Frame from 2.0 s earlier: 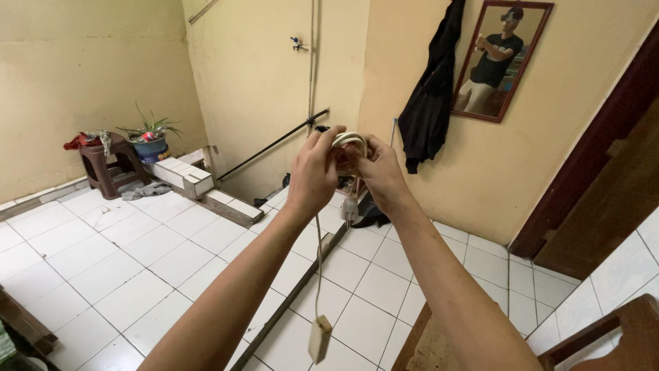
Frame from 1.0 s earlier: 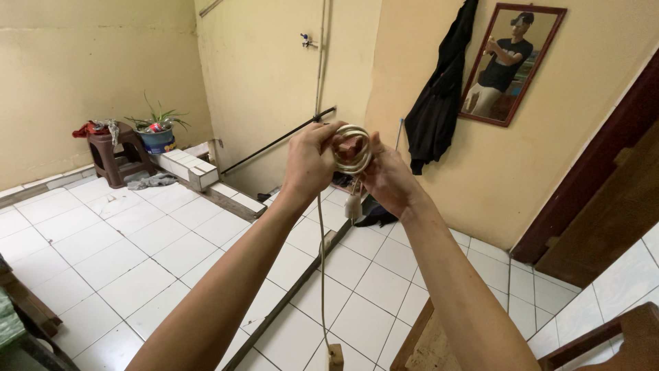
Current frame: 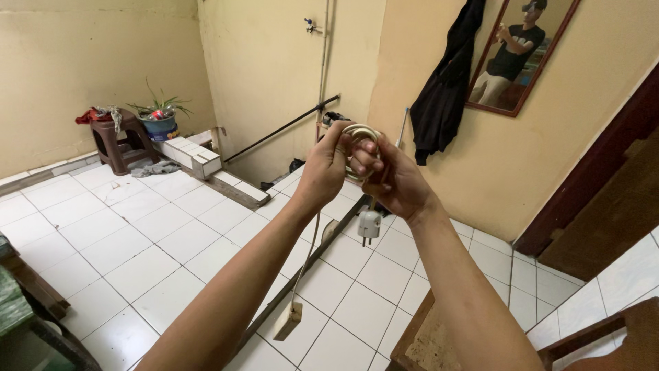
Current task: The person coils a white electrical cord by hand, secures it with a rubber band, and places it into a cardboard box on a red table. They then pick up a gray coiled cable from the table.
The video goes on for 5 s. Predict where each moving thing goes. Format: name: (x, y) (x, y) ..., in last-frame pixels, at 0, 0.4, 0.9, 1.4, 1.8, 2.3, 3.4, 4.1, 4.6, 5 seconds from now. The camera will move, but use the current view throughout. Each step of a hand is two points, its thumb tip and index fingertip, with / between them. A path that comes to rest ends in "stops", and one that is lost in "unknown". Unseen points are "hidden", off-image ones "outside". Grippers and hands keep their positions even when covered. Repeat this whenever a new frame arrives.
white extension cord: (360, 150) (362, 144) (375, 135) (360, 139) (357, 151) (350, 171) (353, 164) (351, 159) (347, 156) (353, 163)
left hand: (346, 136)/(356, 133) (330, 140)/(349, 160) (354, 181)/(360, 175) (344, 185)/(340, 187) (328, 171)/(334, 160) (348, 185)/(350, 151) (342, 174)/(340, 153) (344, 164)/(343, 155) (346, 167)/(336, 158) (349, 175)/(350, 194)
right hand: (384, 129)/(374, 152) (399, 131)/(385, 142) (397, 131)/(376, 127) (348, 158)/(349, 154) (344, 171)/(353, 167) (345, 187)/(344, 190) (349, 161)/(346, 151) (347, 166)/(338, 141) (363, 146)/(351, 133) (371, 152)/(362, 140)

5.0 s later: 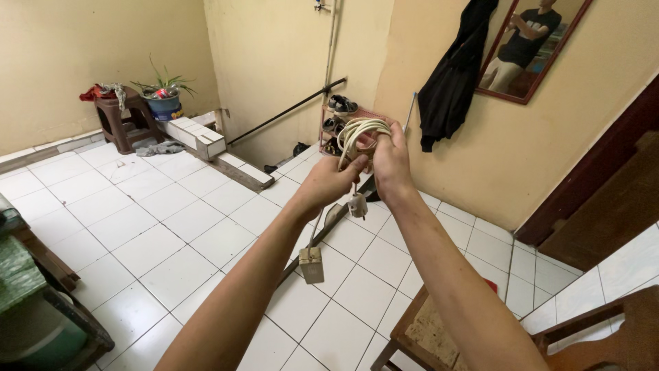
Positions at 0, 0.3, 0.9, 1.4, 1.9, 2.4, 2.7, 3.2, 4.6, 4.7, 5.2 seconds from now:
white extension cord: (364, 140) (363, 146) (347, 156) (354, 164) (348, 165) (349, 165) (354, 150) (336, 151) (349, 159) (352, 161) (333, 165)
left hand: (359, 152)/(358, 173) (340, 150)/(370, 179) (343, 159)/(338, 145) (351, 177)/(354, 159) (343, 166)/(346, 130) (350, 165)/(342, 129) (348, 167)/(334, 146) (327, 156)/(326, 139) (328, 169)/(346, 175) (330, 169)/(339, 166) (319, 164)/(317, 145)
right hand: (382, 130)/(374, 117) (382, 134)/(375, 126) (362, 159)/(359, 153) (346, 185)/(334, 137) (350, 157)/(353, 146) (351, 160)/(347, 153) (364, 145)/(358, 140) (336, 157)/(335, 150) (358, 149)/(354, 141) (364, 150)/(357, 145) (337, 166)/(329, 154)

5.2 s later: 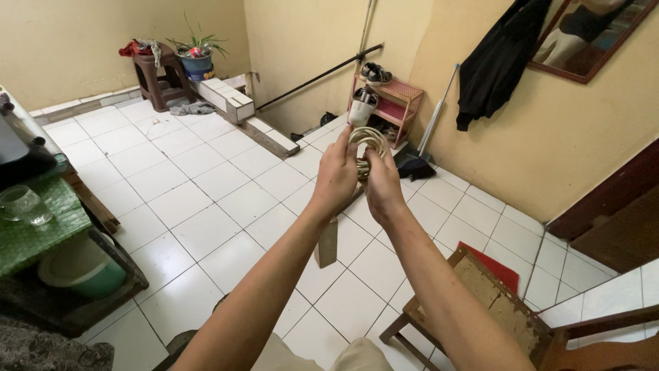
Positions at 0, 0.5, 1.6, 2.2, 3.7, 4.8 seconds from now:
white extension cord: (367, 147) (370, 147) (457, 176) (524, 205) (578, 254) (521, 267)
left hand: (353, 145)/(352, 125) (359, 145)/(363, 122) (459, 181)/(459, 170) (518, 203)/(521, 187) (574, 240)/(584, 235) (514, 263)/(498, 275)
right hand: (371, 149)/(364, 136) (368, 150)/(370, 133) (472, 181)/(474, 172) (513, 214)/(522, 194) (585, 246)/(600, 242) (523, 260)/(541, 252)

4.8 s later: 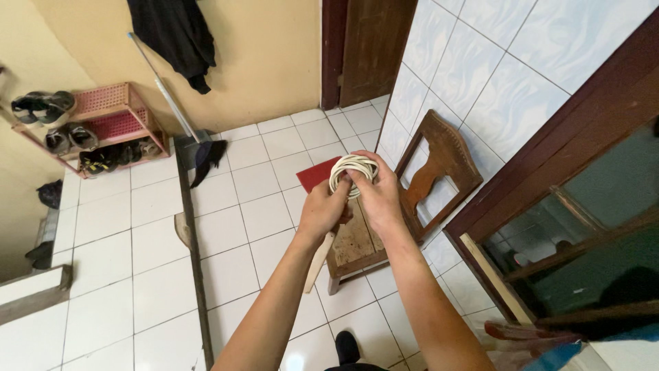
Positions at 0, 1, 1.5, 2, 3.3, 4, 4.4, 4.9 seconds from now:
white extension cord: (353, 175) (350, 225) (391, 215) (380, 211) (291, 236) (157, 301) outside outside
left hand: (348, 177)/(347, 192) (346, 230)/(342, 227) (390, 216)/(386, 214) (376, 206)/(373, 215) (281, 234)/(285, 233) (146, 303)/(153, 294) outside outside
right hand: (350, 170)/(353, 154) (340, 228)/(344, 203) (391, 212)/(397, 190) (383, 200)/(382, 188) (294, 232)/(286, 206) (145, 299)/(138, 269) outside outside

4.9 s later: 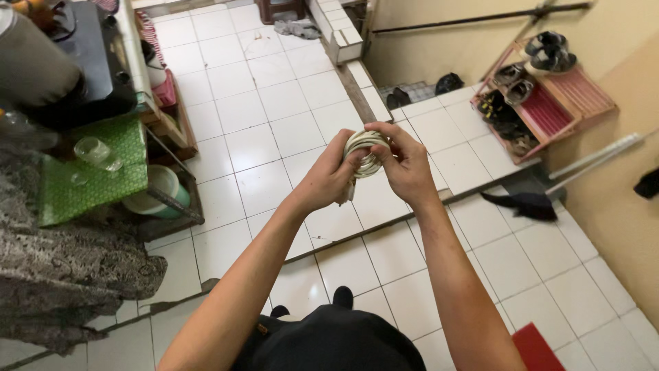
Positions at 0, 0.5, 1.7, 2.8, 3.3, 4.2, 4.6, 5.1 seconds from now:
white extension cord: (366, 153) (292, 149) outside outside outside outside outside outside
left hand: (362, 148)/(364, 145) (287, 146)/(290, 147) outside outside outside outside outside outside
right hand: (370, 145)/(366, 127) (293, 138)/(283, 126) outside outside outside outside outside outside

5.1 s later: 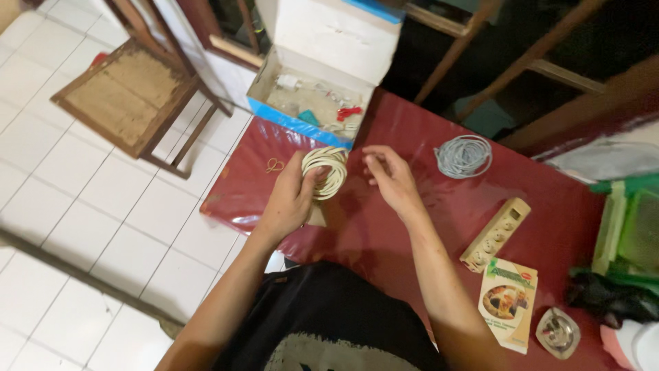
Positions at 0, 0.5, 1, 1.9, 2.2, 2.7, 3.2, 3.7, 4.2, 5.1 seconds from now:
white extension cord: (324, 172) (245, 205) (219, 212) (234, 203) (235, 200) (254, 202) (322, 207) (367, 234) (359, 288) (274, 313)
yellow rubber band: (274, 165) (274, 165) (274, 165) (274, 165) (270, 174) hidden hidden hidden hidden (278, 282)
yellow rubber band: (305, 167) (305, 167) (289, 200) (318, 201) stops
left hand: (318, 168)/(318, 163) (236, 202)/(232, 208) (212, 207)/(208, 215) (228, 199)/(224, 207) (229, 197)/(225, 203) (239, 195)/(242, 193) (311, 196)/(322, 194) (363, 226)/(370, 227) (356, 290)/(351, 286) (275, 312)/(265, 303)
right hand: (370, 158)/(364, 151) (298, 196)/(302, 183) (290, 198)/(293, 197) (277, 177)/(276, 158) (272, 175)/(271, 172) (275, 188)/(272, 186) (332, 208)/(328, 199) (377, 232)/(371, 224) (365, 280)/(359, 270) (280, 282)/(282, 279)

